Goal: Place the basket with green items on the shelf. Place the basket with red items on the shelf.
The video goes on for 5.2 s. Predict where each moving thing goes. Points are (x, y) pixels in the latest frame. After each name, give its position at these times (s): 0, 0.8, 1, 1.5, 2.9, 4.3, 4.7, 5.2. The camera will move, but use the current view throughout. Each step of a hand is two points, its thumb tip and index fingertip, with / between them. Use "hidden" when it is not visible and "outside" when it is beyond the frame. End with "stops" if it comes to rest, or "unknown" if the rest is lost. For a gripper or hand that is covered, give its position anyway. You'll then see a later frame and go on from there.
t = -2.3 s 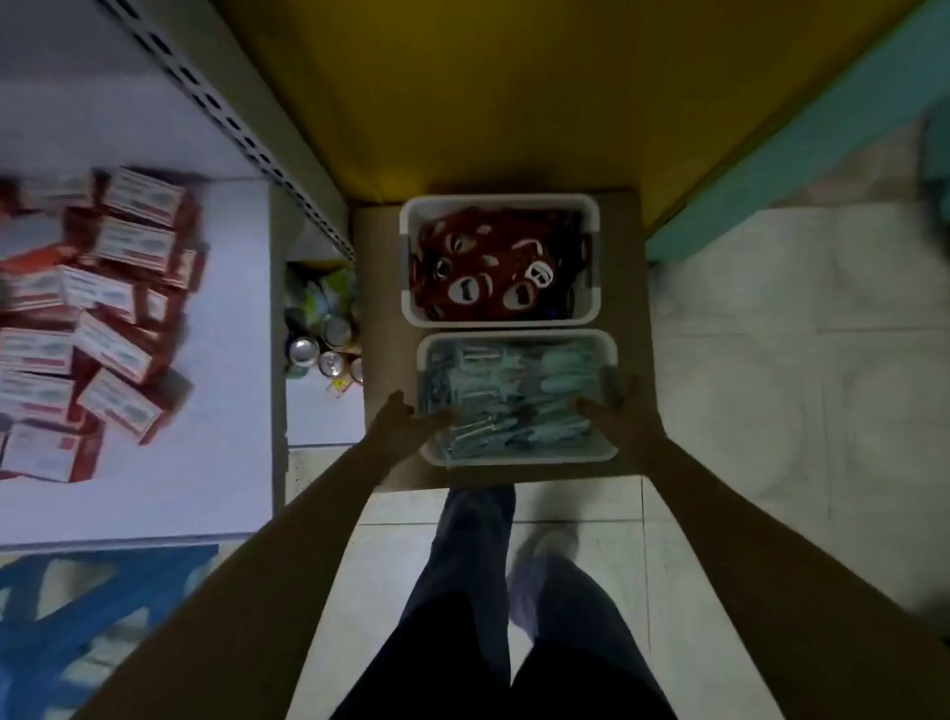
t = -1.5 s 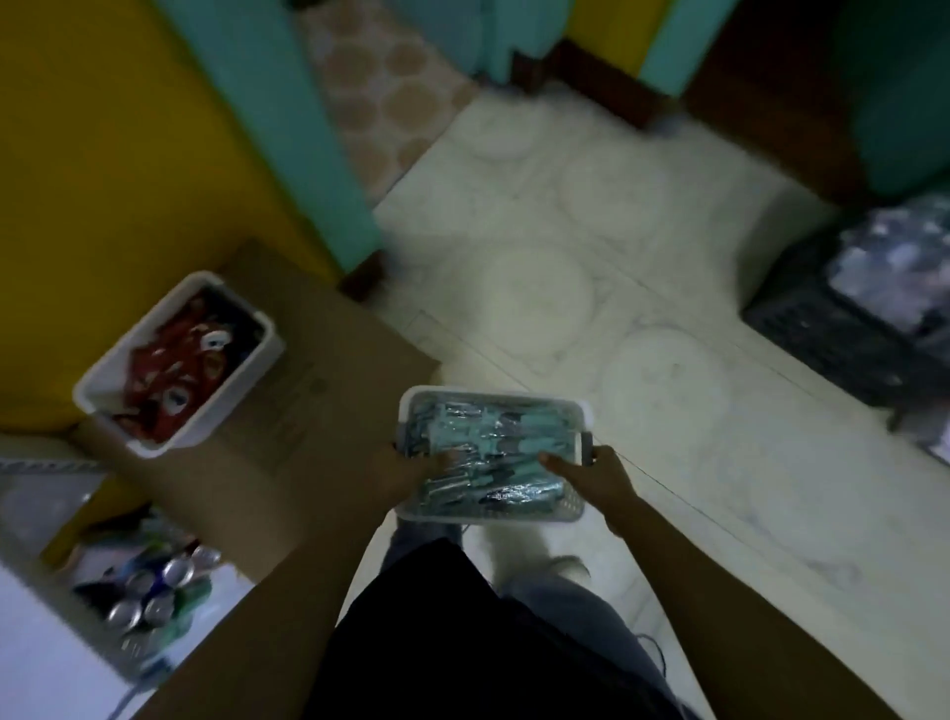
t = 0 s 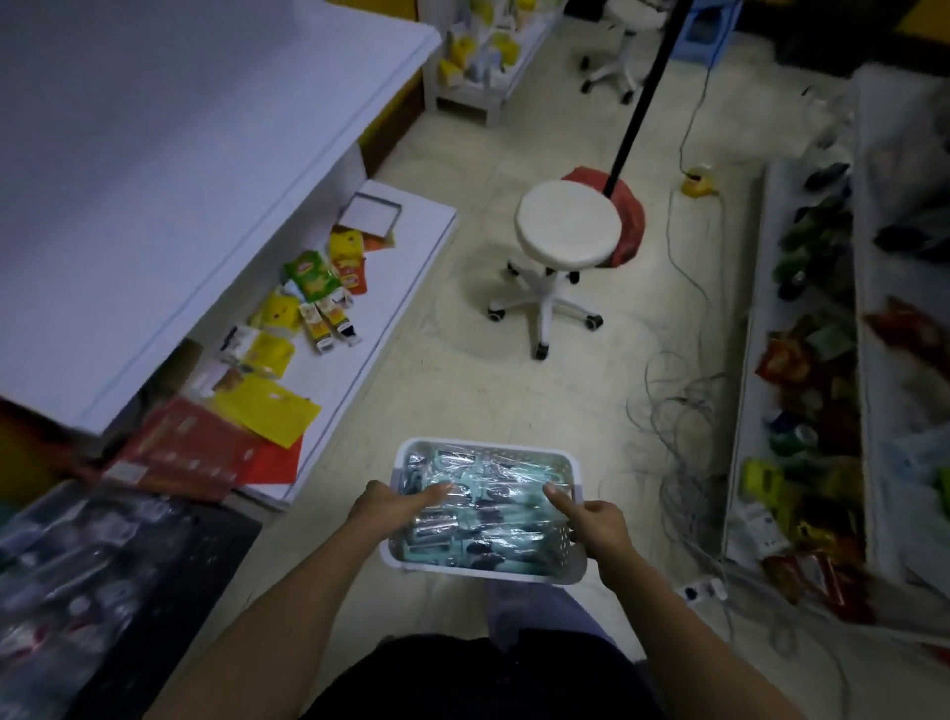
white basket of mint-green utensils: (484, 509) (433, 168) (414, 127) (393, 65) (329, 7) stops
left hand: (451, 484)/(399, 494) (412, 114)/(366, 139) (391, 91)/(344, 100) (382, 18)/(343, 16) (316, 140)/(266, 112) unknown
right hand: (542, 489)/(555, 522) (457, 136)/(472, 160) (441, 100)/(448, 115) (427, 49)/(425, 61) (291, 132)/(244, 102) unknown

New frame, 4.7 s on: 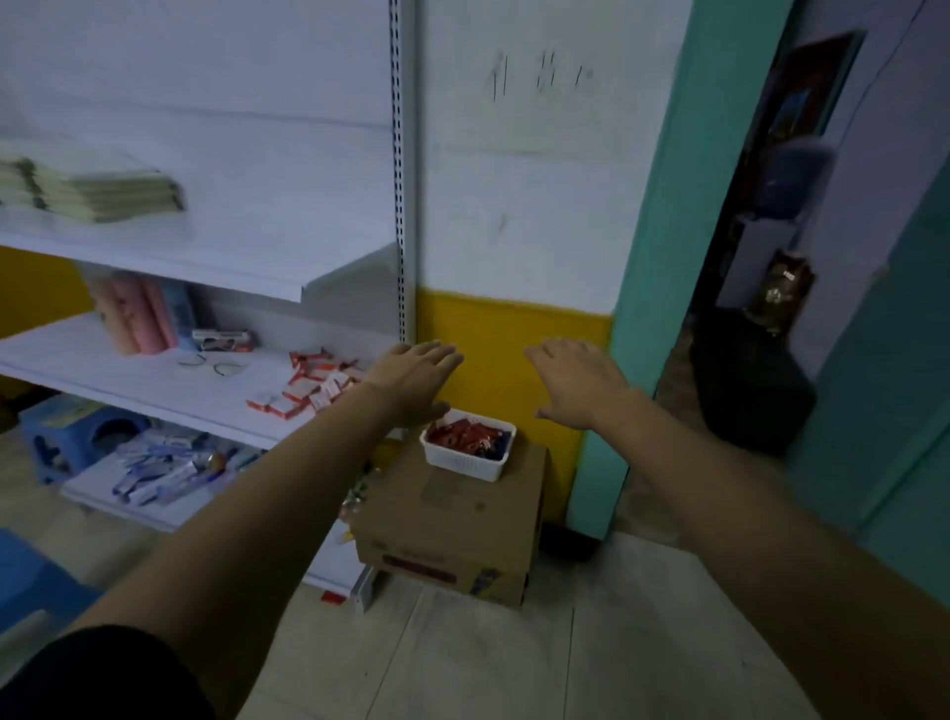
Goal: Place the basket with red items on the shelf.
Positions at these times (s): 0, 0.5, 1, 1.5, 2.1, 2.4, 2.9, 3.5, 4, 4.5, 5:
white perforated basket for bottle openers: (468, 444) (468, 444) (469, 440) (465, 459) (432, 650) outside outside hidden hidden hidden hidden
pile of red, green and dark bottle openers: (468, 436) (468, 436) (468, 430) (465, 445) (435, 635) outside outside hidden hidden hidden hidden
left hand: (454, 401)/(465, 344) (427, 441)/(421, 420) (444, 422)/(427, 423) (449, 434)/(441, 441) (439, 597)/(450, 600) outside outside unknown
right hand: (528, 409)/(527, 344) (509, 468)/(521, 455) (494, 438)/(497, 443) (492, 440)/(493, 456) (415, 662)/outside outside outside unknown

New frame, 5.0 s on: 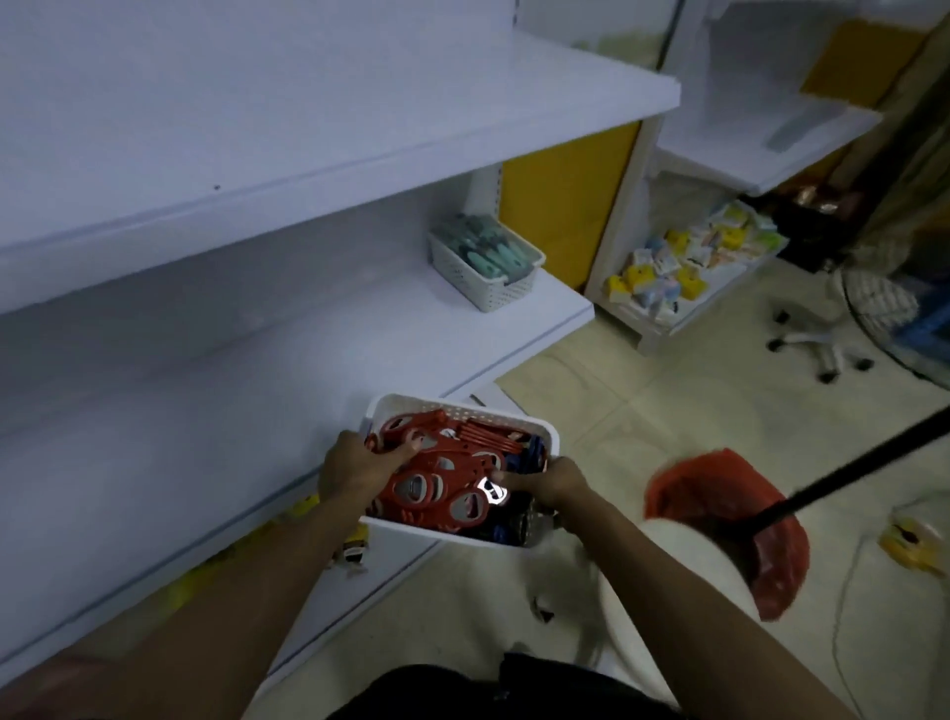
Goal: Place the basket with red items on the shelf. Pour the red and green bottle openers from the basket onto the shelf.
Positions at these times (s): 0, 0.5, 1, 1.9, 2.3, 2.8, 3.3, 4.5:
white perforated basket for bottle openers: (457, 471) (455, 385) (436, 307) (438, 294) (439, 299) (422, 295) (409, 298) (374, 302)
pile of red, green and dark bottle openers: (453, 472) (452, 386) (435, 303) (430, 291) (430, 293) (412, 287) (400, 286) (363, 297)
left hand: (419, 441)/(368, 447) (421, 364)/(375, 380) (431, 317)/(383, 320) (422, 315)/(421, 298) (426, 311)/(421, 297) (408, 310)/(397, 295) (393, 288)/(384, 281) (382, 327)/(344, 287)
right hand: (489, 476)/(512, 476) (492, 383)/(509, 385) (463, 321)/(471, 328) (445, 299)/(452, 315) (446, 298)/(450, 314) (434, 293)/(437, 309) (429, 292)/(430, 307) (377, 321)/(429, 292)

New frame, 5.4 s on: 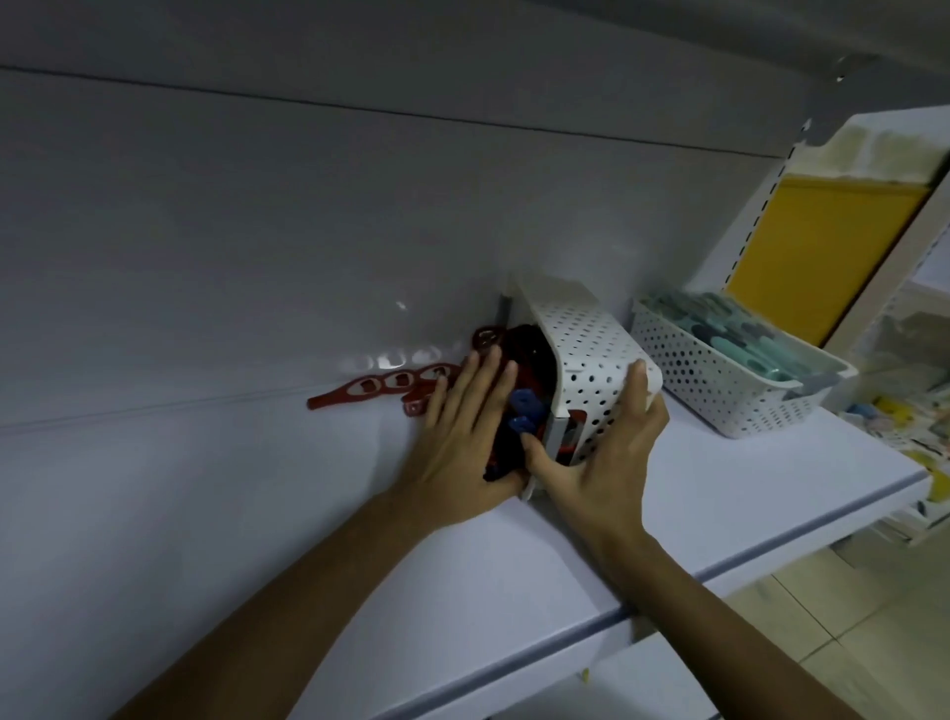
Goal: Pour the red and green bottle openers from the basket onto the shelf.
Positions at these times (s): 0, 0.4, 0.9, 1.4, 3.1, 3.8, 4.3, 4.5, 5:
white perforated basket for bottle openers: (579, 379) (522, 349) (526, 344) (462, 363) (662, 367) (660, 389) (675, 374) (659, 380) (634, 380)
pile of red, green and dark bottle openers: (497, 389) (411, 403) (397, 417) (344, 422) (407, 414) (406, 426) (435, 448) (437, 451) (414, 429)
left hand: (532, 467)/(507, 364) (498, 479)/(481, 390) (487, 476)/(484, 393) (497, 501)/(465, 425) (591, 409)/(584, 367) (555, 396)/(537, 362) (536, 410)/(526, 363) (562, 408)/(554, 375) (539, 433)/(578, 441)
right hand: (526, 432)/(633, 357) (463, 428)/(505, 362) (477, 411)/(552, 328) (437, 463)/(463, 377) (781, 368)/(736, 379) (765, 405)/(748, 427) (758, 386)/(746, 406) (748, 379)/(761, 414) (749, 389)/(748, 407)

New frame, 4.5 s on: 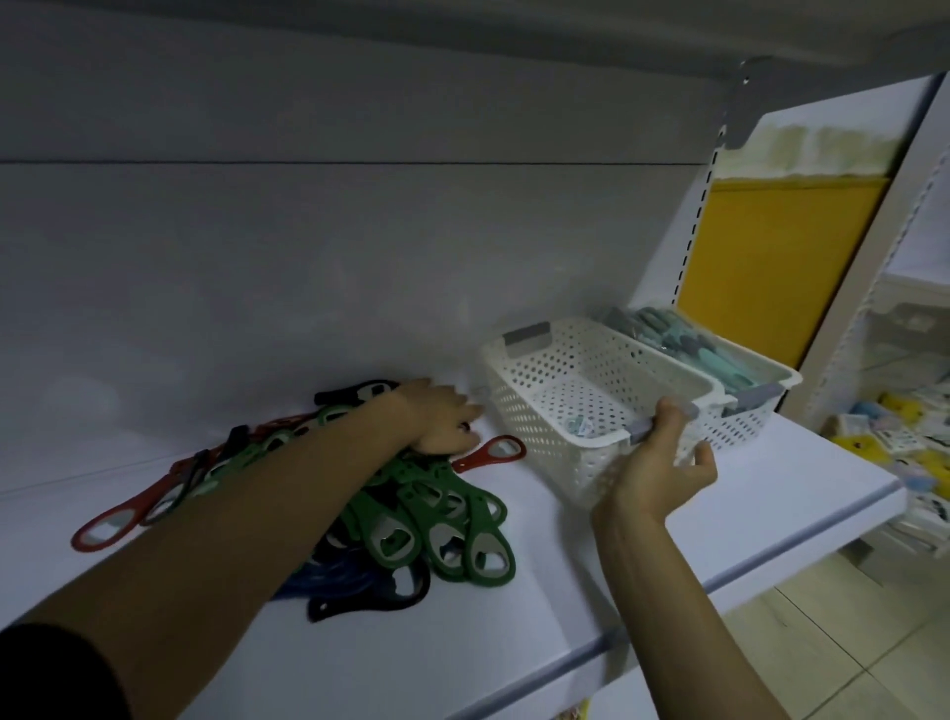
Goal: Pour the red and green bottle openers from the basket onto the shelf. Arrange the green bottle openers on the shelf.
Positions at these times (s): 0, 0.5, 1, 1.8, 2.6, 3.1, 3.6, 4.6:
white perforated basket for bottle openers: (597, 404) (571, 405) stops
pile of red, green and dark bottle openers: (364, 502) (329, 482) (331, 504) (302, 503) stops
bunch of green bottle openers: hidden hidden hidden (130, 590) (41, 531) (55, 551) (24, 542) (39, 547)
left hand: (486, 445)/(486, 408) (458, 475)/(505, 480) (239, 511)/(260, 469) (114, 628)/(148, 558) (28, 549)/(54, 527) (42, 549)/(58, 537) (40, 551)/(58, 516) (36, 539)/(71, 510)
right hand: (662, 400)/(692, 435) (666, 411)/(680, 429) (363, 483)/(365, 457) (116, 615)/(140, 608) (144, 580)/(162, 593) (112, 486)/(164, 472) (147, 519)/(164, 501) (121, 494)/(150, 484)

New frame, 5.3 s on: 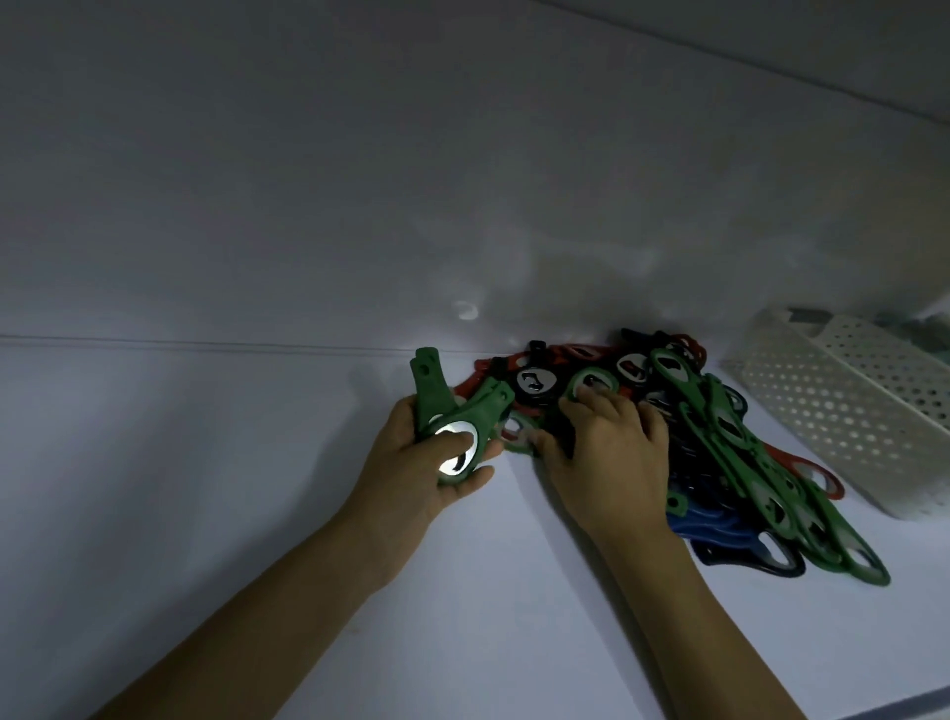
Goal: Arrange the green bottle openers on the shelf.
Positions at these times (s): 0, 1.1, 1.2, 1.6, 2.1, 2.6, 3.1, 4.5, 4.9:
bunch of green bottle openers: (454, 419) (364, 376) (316, 359) (268, 376) (333, 388) (325, 401) (331, 412) (115, 347) (73, 349)
left hand: (469, 432)/(473, 395) (417, 383)/(400, 363) (356, 342)/(352, 336) (309, 386)/(289, 346) (330, 421)/(336, 382) (324, 432)/(316, 362) (310, 447)/(304, 368) (125, 354)/(101, 362) (80, 353)/(45, 354)
right hand: (530, 428)/(559, 399) (480, 350)/(465, 346) (423, 327)/(409, 318) (319, 375)/(302, 372) (281, 366)/(285, 344) (303, 358)/(294, 367) (325, 348)/(294, 384) (192, 463)/(246, 391) (189, 466)/(243, 391)

